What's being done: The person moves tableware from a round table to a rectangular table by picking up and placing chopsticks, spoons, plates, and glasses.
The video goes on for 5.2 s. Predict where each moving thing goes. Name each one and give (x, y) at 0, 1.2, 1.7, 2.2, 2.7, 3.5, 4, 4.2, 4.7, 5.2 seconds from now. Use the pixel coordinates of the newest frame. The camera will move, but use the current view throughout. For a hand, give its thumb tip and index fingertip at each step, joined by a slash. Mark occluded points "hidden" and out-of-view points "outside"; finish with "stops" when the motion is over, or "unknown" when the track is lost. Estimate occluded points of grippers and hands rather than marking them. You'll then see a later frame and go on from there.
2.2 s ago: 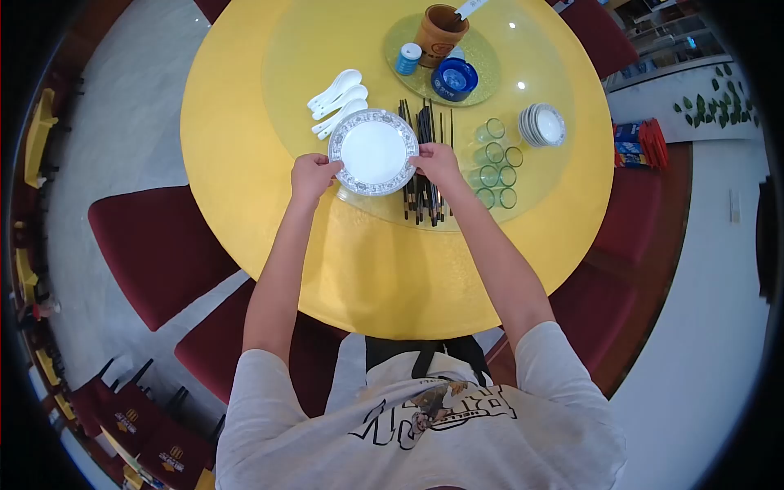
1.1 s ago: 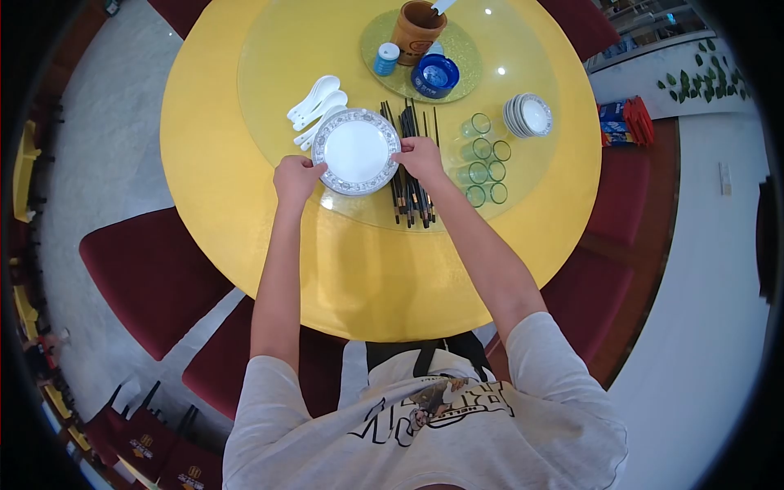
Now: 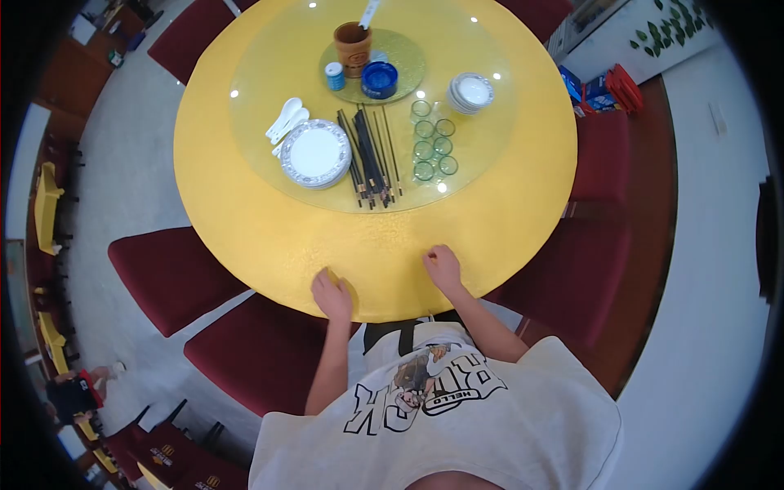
left hand: (339, 278)/(325, 269) (393, 235)/(374, 225) (392, 183)/(359, 177) (403, 174)/(368, 163) (405, 208)/(374, 203) (401, 198)/(364, 179) (387, 183)/(361, 174) (388, 192)/(369, 184) (389, 209)/(358, 198) (364, 225)/(360, 225)
right hand: (424, 258)/(429, 254) (472, 279)/(479, 253) (470, 278)/(476, 253) (471, 277)/(478, 252) (474, 278)/(481, 252) (413, 213)/(413, 196) (392, 181)/(393, 170) (387, 184)/(386, 177) (391, 191)/(397, 180) (392, 190)/(394, 183)

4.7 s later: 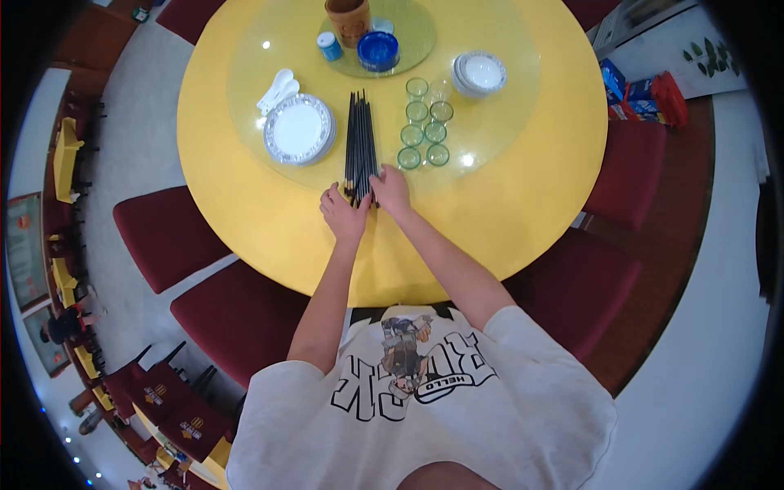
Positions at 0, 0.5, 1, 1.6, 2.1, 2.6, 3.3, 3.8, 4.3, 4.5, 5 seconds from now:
bundle of black chopsticks: (359, 147) (358, 150) (358, 150) (360, 152) (360, 153) (359, 153) (356, 168) (346, 172) (359, 224) (361, 238) (368, 235)
left hand: (367, 197)/(334, 183) (337, 213)/(333, 211) (344, 175)/(338, 170) (343, 192)/(340, 198) (366, 191)/(361, 205) (376, 189)/(356, 205) (374, 207)/(357, 217) (365, 204)/(346, 207) (378, 262)/(374, 265) (385, 277)/(382, 281) (361, 258)/(354, 234)
right hand: (373, 177)/(384, 164) (375, 176)/(381, 167) (378, 176)/(379, 170) (384, 202)/(387, 202) (371, 197)/(367, 207) (362, 217)/(364, 209) (373, 189)/(378, 176) (361, 197)/(365, 195) (349, 210)/(349, 214) (347, 233)/(354, 240) (367, 249)/(375, 250)

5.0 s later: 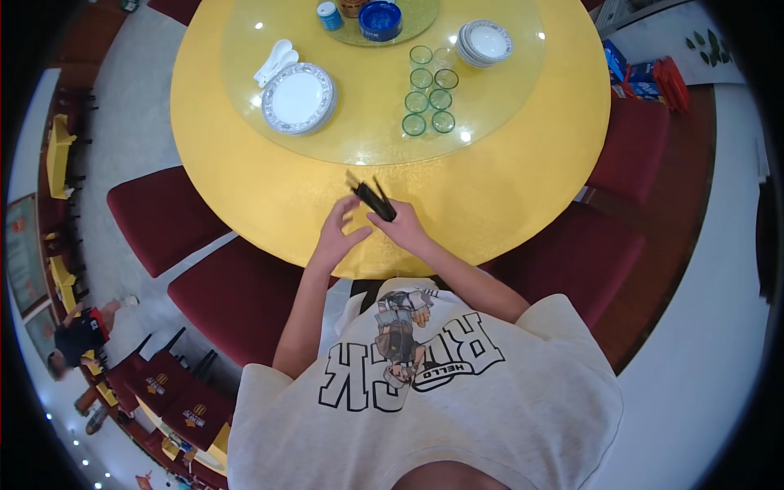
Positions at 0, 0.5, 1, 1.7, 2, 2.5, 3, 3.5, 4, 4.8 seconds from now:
bundle of black chopsticks: (374, 201) (392, 228) (375, 188) (379, 295) (402, 333) (325, 408) (278, 432) (197, 398) (150, 357) (76, 284)
left hand: (367, 225)/(358, 201) (413, 221)/(405, 225) (395, 188)/(388, 192) (390, 278)/(389, 291) (414, 324)/(412, 329) (323, 407)/(324, 406) (268, 429)/(274, 431) (190, 391)/(196, 395) (143, 350)/(147, 354) (72, 277)/(74, 283)
right hand: (371, 217)/(380, 218) (380, 216)/(381, 210) (369, 198)/(370, 190) (387, 326)/(396, 323) (406, 363)/(413, 360) (355, 414)/(359, 411) (301, 442)/(305, 441) (218, 414)/(221, 411) (160, 368)/(160, 365) (82, 295)/(83, 291)

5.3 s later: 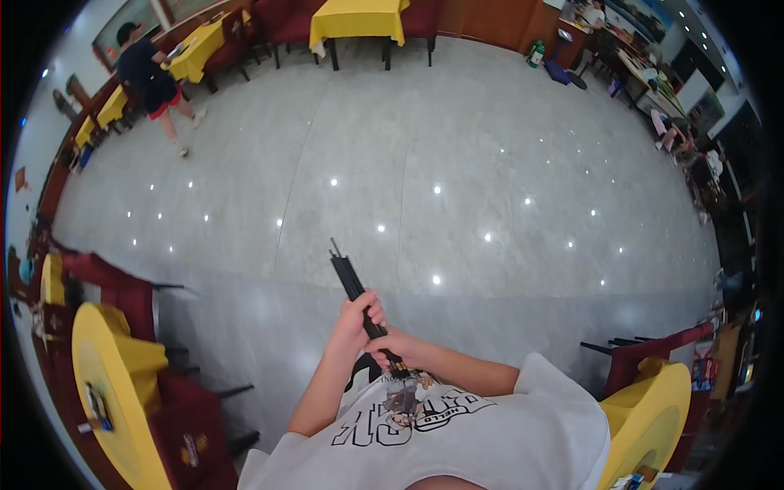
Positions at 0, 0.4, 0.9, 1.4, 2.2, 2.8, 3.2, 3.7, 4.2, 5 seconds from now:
bundle of black chopsticks: (366, 310) (411, 168) (348, 84) (361, 26) (336, 5) (353, 9) stops
left hand: (374, 290)/(369, 301) (427, 156)/(422, 160) (347, 73)/(347, 77) (367, 17)/(364, 18) outside/(339, 1) (353, 8)/(353, 11) (349, 7)/(345, 12) (347, 8)/(344, 11) stops
right hand: (367, 348)/(377, 350) (389, 190)/(392, 193) (359, 94)/(365, 96) (357, 31)/(362, 32) (338, 6)/(339, 7) (350, 7)/(350, 9) (348, 8)/(350, 9) (345, 8)/(348, 8) (342, 9)/(345, 10) (348, 9)/(352, 11)

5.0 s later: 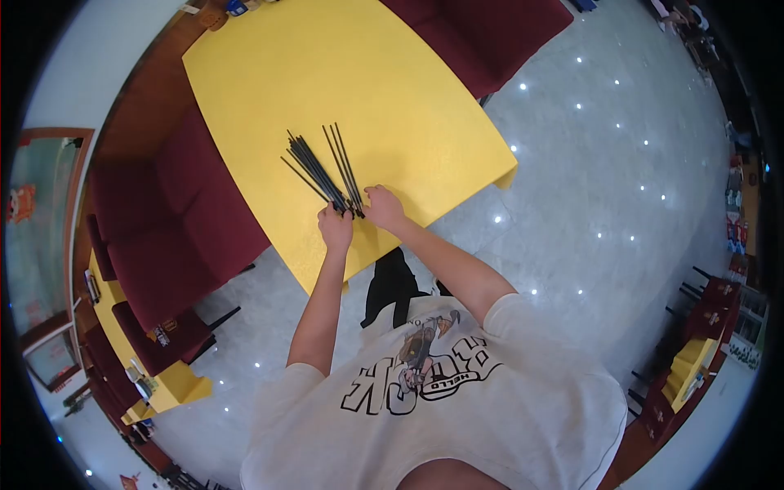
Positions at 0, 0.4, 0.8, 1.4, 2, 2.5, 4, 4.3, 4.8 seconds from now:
left hand: (347, 213)/(329, 202) (344, 219)/(325, 217) (463, 218)/(462, 210) (628, 270)/(628, 270) (652, 360)/(651, 360) (664, 349)/(663, 349) (689, 390)/(688, 390) (688, 395)/(687, 395) (691, 385)/(690, 385)
right hand: (365, 207)/(368, 192) (412, 227)/(411, 212) (531, 267)/(531, 257) (636, 297)/(635, 293) (649, 363)/(648, 359) (661, 371)/(660, 369) (705, 414)/(704, 414) (704, 413)/(703, 413) (687, 394)/(688, 393)

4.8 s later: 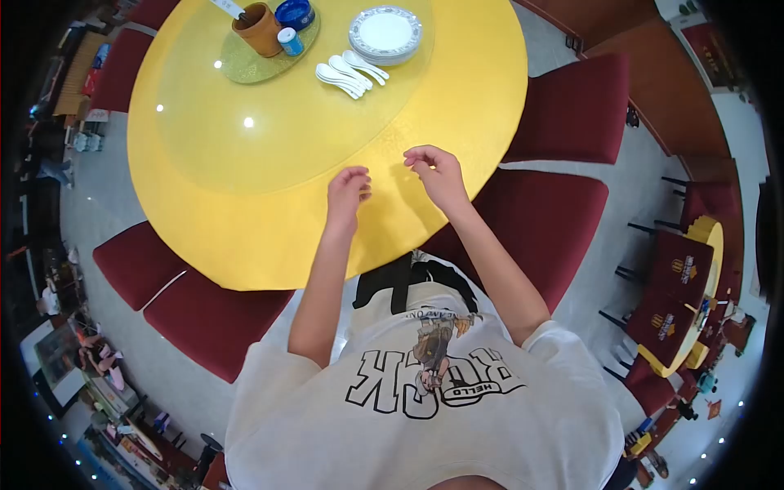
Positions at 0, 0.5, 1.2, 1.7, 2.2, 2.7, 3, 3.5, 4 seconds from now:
bunch of white ceramic spoons: (350, 73) (350, 73) (349, 80) (351, 84) (350, 85) (348, 86) stops
left hand: (366, 178)/(368, 172) (325, 82)/(310, 73) (341, 67)/(331, 58) (347, 67)/(335, 61) (339, 74)/(338, 68) (335, 80)/(334, 73) (334, 83)/(332, 77) (333, 84)/(331, 78) (345, 77)/(335, 75)
right hand: (415, 163)/(406, 156) (381, 91)/(391, 74) (369, 93)/(366, 80) (362, 98)/(364, 86) (355, 94)/(359, 90) (360, 92)/(362, 90) (350, 96)/(354, 90) (349, 101)/(353, 97) (352, 108)/(355, 105)

